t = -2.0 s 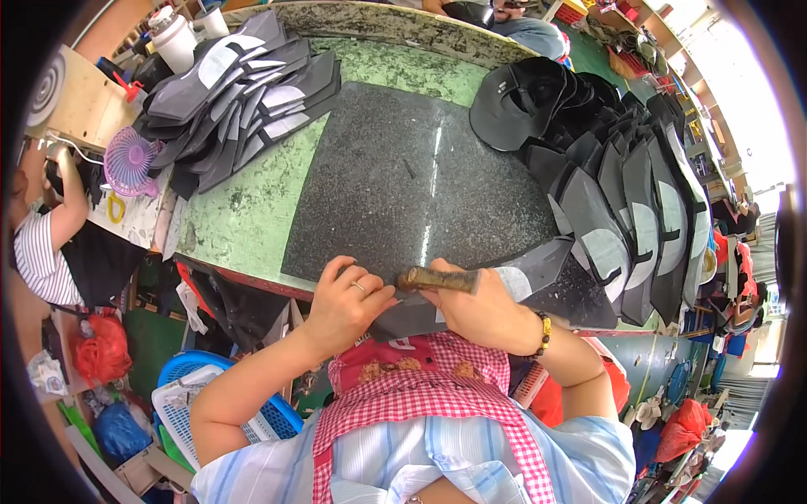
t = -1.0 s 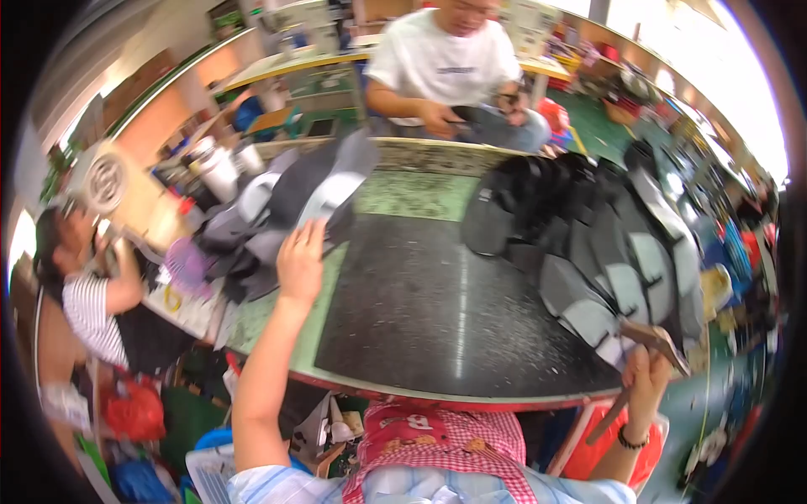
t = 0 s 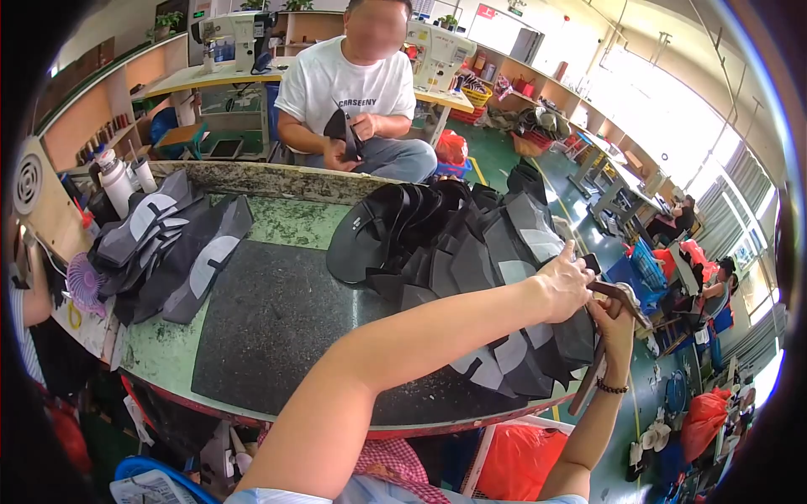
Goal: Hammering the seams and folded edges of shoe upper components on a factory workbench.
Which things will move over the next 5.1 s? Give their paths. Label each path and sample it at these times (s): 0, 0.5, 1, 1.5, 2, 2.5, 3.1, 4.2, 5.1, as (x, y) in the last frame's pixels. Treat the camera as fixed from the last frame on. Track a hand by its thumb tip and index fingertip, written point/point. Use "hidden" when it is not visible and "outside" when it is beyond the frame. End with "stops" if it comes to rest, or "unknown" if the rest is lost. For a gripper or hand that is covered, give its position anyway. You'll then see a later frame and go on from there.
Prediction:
wooden-handled hammer: (609, 328) (604, 331) (606, 328) (594, 351) (595, 361) (590, 389) (593, 388) (389, 421) (405, 373)
gray shoe upper with pale patch: hidden hidden hidden hidden hidden (572, 286) (414, 114) (299, 414) (294, 411)
left hand: (573, 305)/(582, 292) (542, 342)/(577, 318) (563, 279)/(561, 282) (526, 350)/(566, 329) (566, 324)/(561, 320) (565, 365)/(568, 345) (325, 83)/(352, 101) (358, 389)/(357, 370) (338, 408)/(350, 388)
right hand: (589, 302)/(598, 300) (587, 304)/(593, 296) (584, 302)/(592, 291) (581, 328)/(592, 310) (584, 339)/(593, 330) (590, 364)/(600, 354) (595, 359)/(601, 355) (377, 431)/(382, 413) (386, 385)/(380, 376)

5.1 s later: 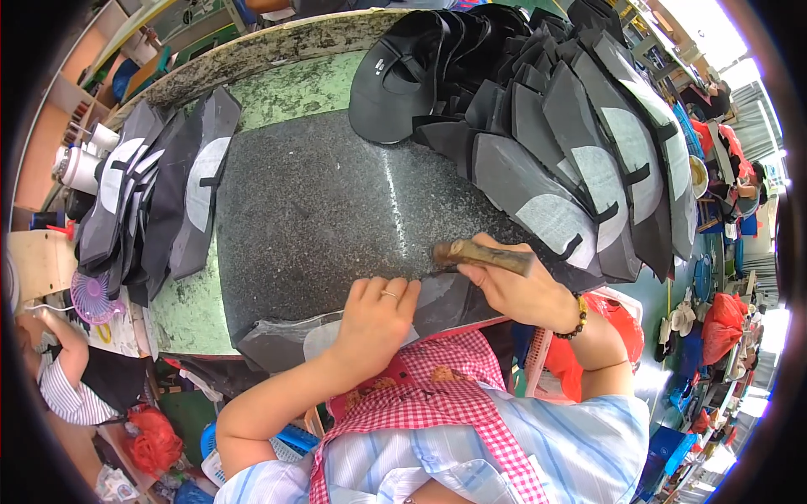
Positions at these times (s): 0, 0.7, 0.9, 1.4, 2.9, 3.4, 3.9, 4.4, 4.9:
wooden-handled hammer: (482, 256) (470, 264) (478, 262) (478, 233) (399, 292) (459, 240) (423, 309) (416, 301) (391, 312)
gray shoe upper with pale patch: (353, 330) (363, 338) (371, 327) (375, 321) (375, 336) (422, 300) (416, 307) (411, 308) (396, 311)
left hand: (404, 311)/(414, 283) (400, 303)/(406, 288) (403, 282)/(404, 271) (392, 305)/(394, 277) (361, 327)/(360, 319) (389, 309)/(392, 296) (374, 326)/(381, 309) (353, 336)/(358, 326) (343, 342)/(332, 332)
right hand: (459, 275)/(450, 264) (449, 284)/(446, 274) (457, 282)/(449, 266) (451, 253)/(445, 235) (399, 312)/(377, 302) (444, 273)/(429, 263) (426, 314)/(411, 297) (405, 321)/(388, 305) (387, 332)/(378, 315)

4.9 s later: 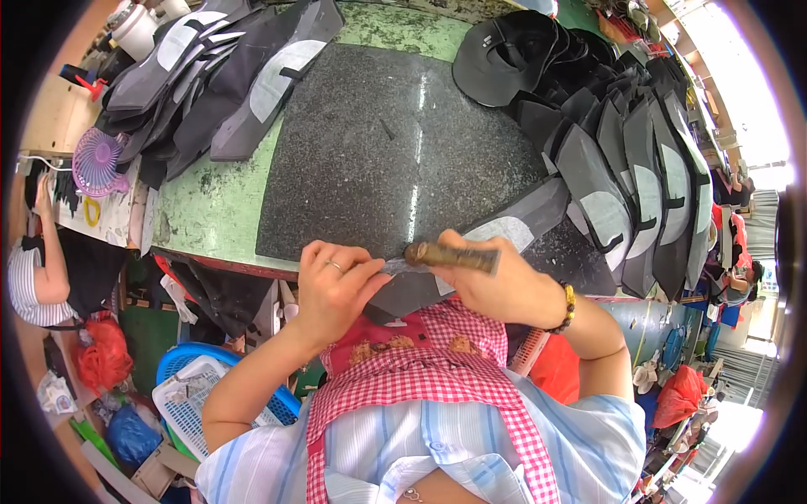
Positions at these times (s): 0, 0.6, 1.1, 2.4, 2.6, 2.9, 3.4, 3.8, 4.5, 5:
wooden-handled hammer: (450, 257) (467, 261) (437, 260) (630, 292) (637, 295) (694, 287) (684, 271) (687, 273) (681, 286) (548, 273)
gray shoe upper with pale patch: (472, 252) (474, 253) (473, 253) outside (290, 70) stops
gray shoe upper with pale patch: hidden hidden hidden hidden hidden hidden hidden (689, 179) outside (392, 272)
left hand: (382, 280)/(376, 266) (382, 277)/(379, 263) (380, 278)/(376, 266) (259, 61)/(278, 24) (290, 103)/(291, 80) (561, 196)/(589, 144) (675, 237)/(706, 217) (671, 234)/(686, 225) unknown
right hand: (438, 277)/(437, 257) (447, 278)/(441, 267) (426, 273)/(424, 261) (635, 266)/(634, 249) (645, 270)/(643, 259) (703, 262)/(696, 268) (685, 239)/(695, 230) (693, 238)/(694, 237) (690, 256)/(693, 256) (530, 283)/(534, 269)

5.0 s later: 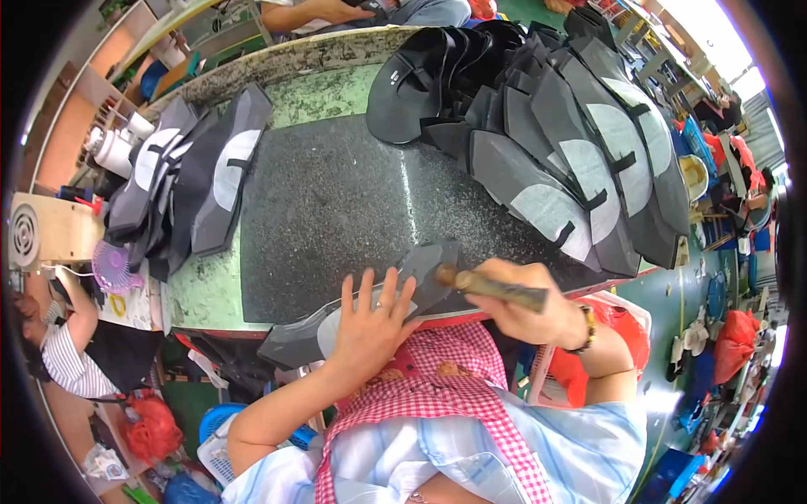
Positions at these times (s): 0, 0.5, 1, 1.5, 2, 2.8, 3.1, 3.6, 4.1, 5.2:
wooden-handled hammer: (492, 287) (464, 299) (457, 263) (451, 257) (476, 219) (456, 234) (453, 241) (418, 263) (451, 251) (395, 296)
gray shoe upper with pale patch: (357, 318) (373, 323) (376, 320) (360, 328) (404, 303) (403, 300) (404, 299) (398, 312) (424, 295) (408, 282)
left hand: (415, 323)/(411, 280) (414, 273)/(414, 260) (411, 280)/(412, 262) (403, 307)/(407, 276) (420, 273)/(423, 257) (403, 299)/(409, 269) (400, 299)/(401, 278) (366, 322)/(369, 300) (389, 303)/(394, 282) (354, 312)/(346, 297)
right hand: (475, 301)/(473, 287) (457, 308)/(458, 286) (451, 277)/(444, 271) (439, 266)/(431, 255) (461, 232)/(448, 218) (455, 257)/(435, 246) (452, 262)/(434, 248) (424, 288)/(396, 273) (444, 270)/(437, 261) (395, 305)/(386, 293)

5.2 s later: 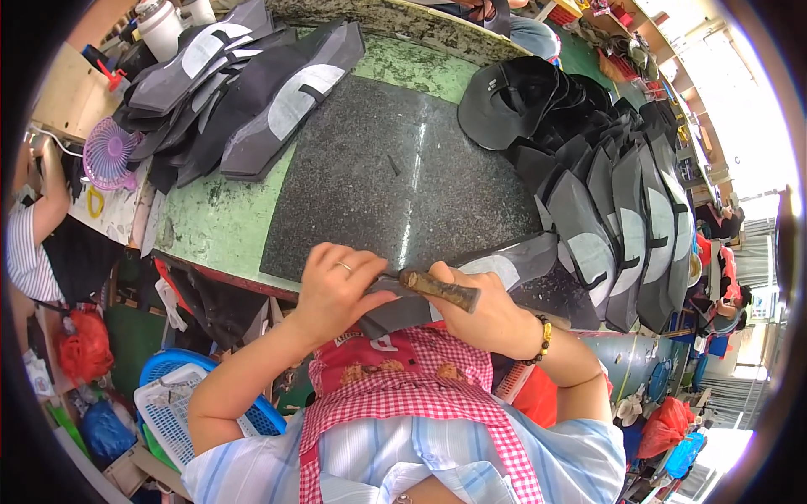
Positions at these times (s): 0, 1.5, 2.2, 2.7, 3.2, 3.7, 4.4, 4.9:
wooden-handled hammer: (438, 289) (680, 324) (651, 315) (681, 296) (503, 132) (487, 127) (464, 102) (435, 196)
gray shoe upper with pale patch: (462, 280) (300, 94) stops
gray shoe upper with pale patch: hidden hidden (703, 205) outside (452, 179) (450, 217) (381, 394) (395, 254)
gray shoe upper with pale patch: hidden hidden hidden hidden (452, 140) (439, 158) (456, 465) hidden
gray shoe upper with pale patch: hidden hidden hidden hidden (462, 115) (445, 126) (432, 144) (478, 122)
left hand: (387, 293)/(387, 275) (315, 122)/(312, 92) (681, 129)/(681, 128) (511, 63)/(520, 55) (451, 206)/(479, 175) (477, 206)/(472, 193) (333, 377)/(302, 360) (410, 247)/(407, 242)
right hand: (434, 297)/(429, 283) (690, 295)/(697, 295) (642, 294)/(664, 287) (671, 275)/(685, 265) (495, 179)/(518, 141) (484, 157)/(506, 137) (475, 126)/(481, 117) (448, 238)/(443, 221)

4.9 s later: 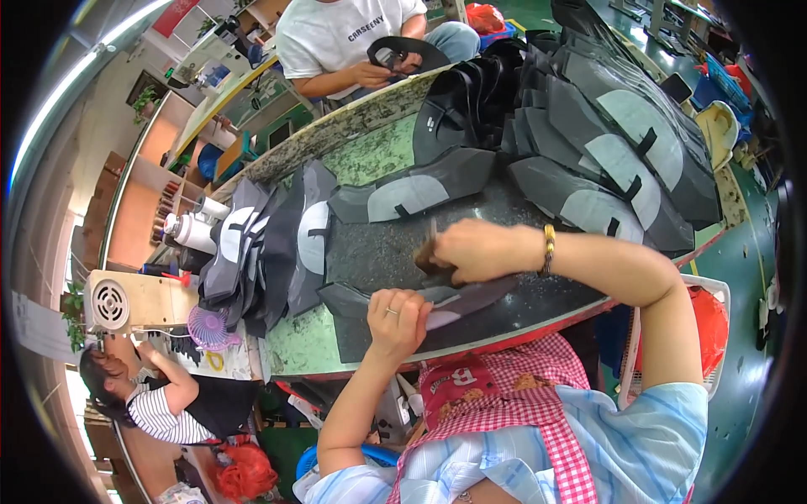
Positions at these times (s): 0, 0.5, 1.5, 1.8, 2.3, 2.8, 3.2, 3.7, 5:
wooden-handled hammer: (431, 252) (422, 250) (551, 297) (554, 312) (542, 275) (541, 264) (526, 302) (554, 266) (488, 324)
gray shoe upper with pale patch: (419, 312) (399, 318) (451, 335) (454, 344) (460, 344) (453, 344) (454, 346) (489, 323) (474, 344)
left hand: (429, 301)/(422, 300) (285, 350)/(291, 342) (492, 311)/(486, 290) (500, 296)/(502, 279) (493, 312)/(505, 289) (488, 333)/(496, 301) (481, 330)/(487, 313) (489, 314)/(490, 292) (445, 347)/(450, 334)
right hand: (460, 277)/(450, 266) (424, 299)/(411, 263) (533, 310)/(519, 298) (550, 322)/(533, 306) (534, 288)/(526, 280) (528, 284)/(518, 271) (521, 302)/(511, 292) (544, 277)/(535, 266) (495, 326)/(469, 308)

